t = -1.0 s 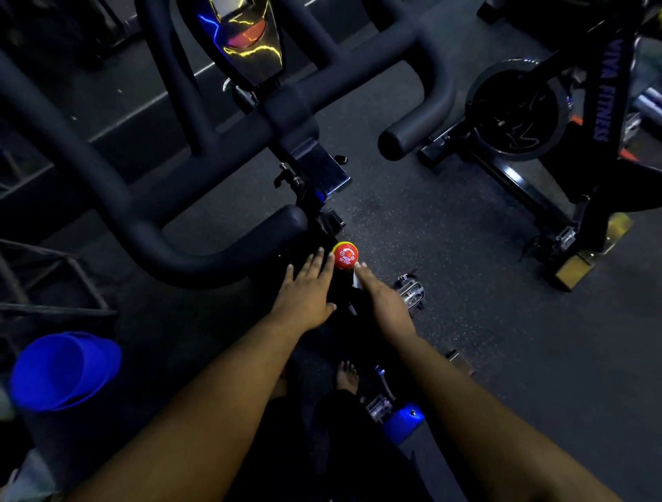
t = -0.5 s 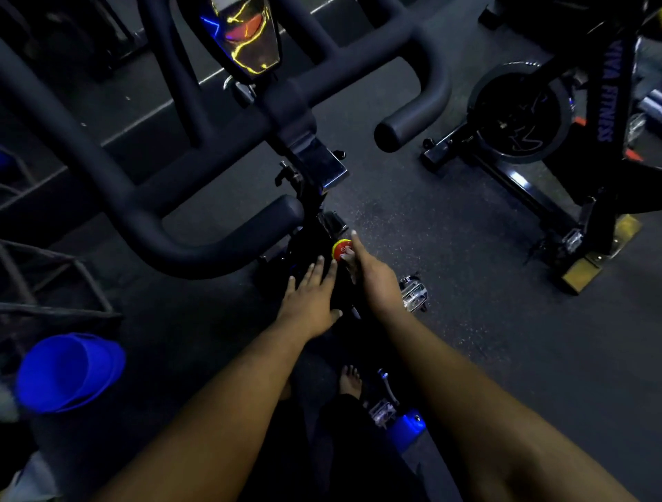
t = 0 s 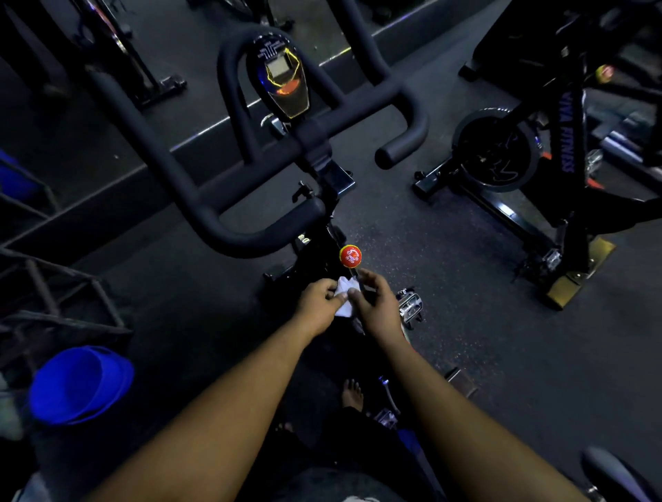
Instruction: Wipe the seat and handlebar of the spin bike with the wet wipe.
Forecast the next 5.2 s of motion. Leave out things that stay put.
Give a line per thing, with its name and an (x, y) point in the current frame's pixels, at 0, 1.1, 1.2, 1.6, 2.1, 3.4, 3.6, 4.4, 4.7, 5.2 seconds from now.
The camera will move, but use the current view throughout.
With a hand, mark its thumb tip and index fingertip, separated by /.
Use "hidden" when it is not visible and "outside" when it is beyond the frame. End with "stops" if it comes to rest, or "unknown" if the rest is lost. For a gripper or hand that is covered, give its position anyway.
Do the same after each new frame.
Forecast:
white wet wipe: (346, 295) outside outside outside outside hidden outside outside outside outside
left hand: (345, 296)/(343, 298) outside outside outside unknown
right hand: (352, 292)/(356, 274) outside outside outside unknown

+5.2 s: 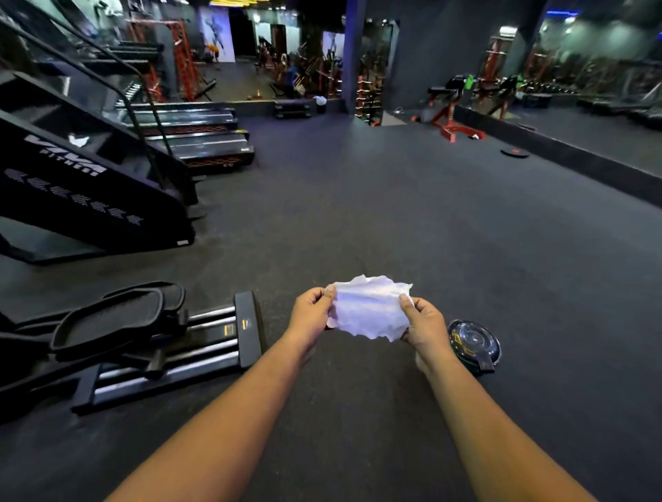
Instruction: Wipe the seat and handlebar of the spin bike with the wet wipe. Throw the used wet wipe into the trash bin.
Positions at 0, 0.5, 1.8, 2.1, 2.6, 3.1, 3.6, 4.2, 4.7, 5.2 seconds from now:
white wet wipe: (369, 307) (382, 243) (448, 208) (454, 224) (494, 230) (486, 245) (488, 256) (489, 261) (485, 276) (480, 315)
left hand: (333, 288)/(334, 303) (384, 225)/(384, 228) (442, 203)/(447, 204) (450, 220)/(458, 220) (489, 226)/(491, 227) (486, 242)/(487, 243) (490, 254)/(490, 256) (492, 259)/(493, 259) (487, 274)/(487, 274) (479, 304)/(477, 308)
right hand: (400, 297)/(395, 308) (384, 236)/(383, 231) (451, 214)/(452, 210) (453, 225)/(456, 225) (497, 234)/(504, 234) (486, 244)/(486, 248) (488, 256)/(489, 256) (488, 261)/(488, 263) (484, 278)/(485, 278) (474, 314)/(476, 320)

